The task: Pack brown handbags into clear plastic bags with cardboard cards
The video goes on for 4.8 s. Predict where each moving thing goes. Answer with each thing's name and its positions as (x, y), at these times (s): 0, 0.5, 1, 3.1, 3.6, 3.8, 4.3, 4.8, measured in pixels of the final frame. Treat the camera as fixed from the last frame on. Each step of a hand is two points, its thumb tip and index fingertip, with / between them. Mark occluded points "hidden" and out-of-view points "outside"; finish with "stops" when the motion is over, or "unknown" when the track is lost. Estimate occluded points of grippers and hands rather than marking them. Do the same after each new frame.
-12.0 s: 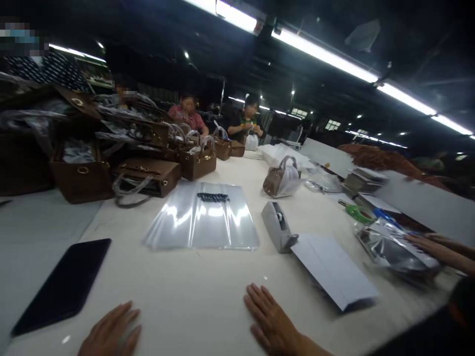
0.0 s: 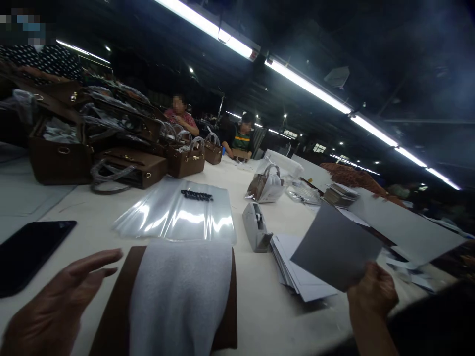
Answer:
white and grey cardboard card: (338, 247) (189, 298) (183, 309) (193, 265) stops
right hand: (370, 260)/(371, 261) (222, 279)/(229, 282) (200, 327)/(200, 288) unknown

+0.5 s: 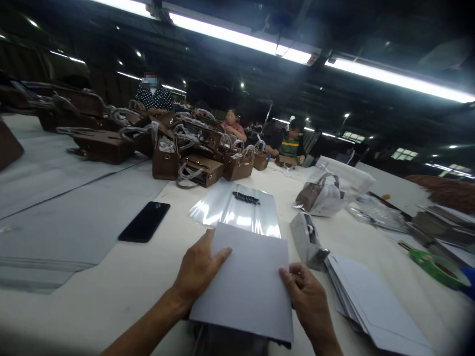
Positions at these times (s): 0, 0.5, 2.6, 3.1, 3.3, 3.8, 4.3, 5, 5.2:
white and grey cardboard card: (245, 282) (241, 289) (248, 256) stops
left hand: (231, 247)/(224, 230) (223, 246)/(221, 231) (229, 231)/(234, 227) (239, 230)/(238, 230) (239, 228)/(237, 230) (241, 228)/(241, 226) (243, 225)/(243, 225) (247, 234)/(246, 224) (246, 226)/(243, 226)
right hand: (281, 273)/(284, 279) (265, 303)/(264, 272) unknown

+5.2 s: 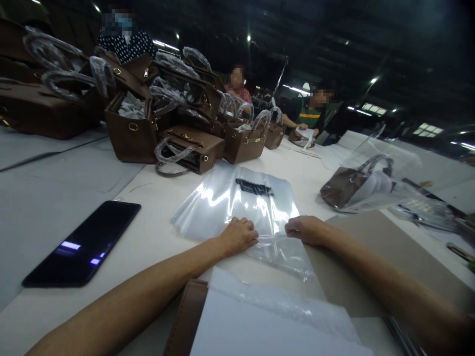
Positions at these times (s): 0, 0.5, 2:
left hand: (258, 242)/(253, 239) (257, 247)/(255, 235) (256, 237)/(245, 233)
right hand: (291, 234)/(292, 238) (279, 260)/(279, 244) (286, 219)/(278, 212)

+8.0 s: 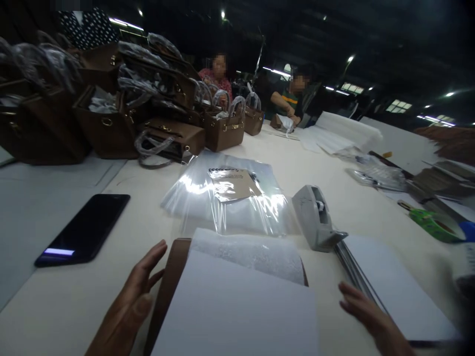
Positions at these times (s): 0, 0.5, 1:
white and grey cardboard card: (237, 311) (247, 282) (251, 260)
brown handbag: (171, 287) (181, 273) (179, 262)

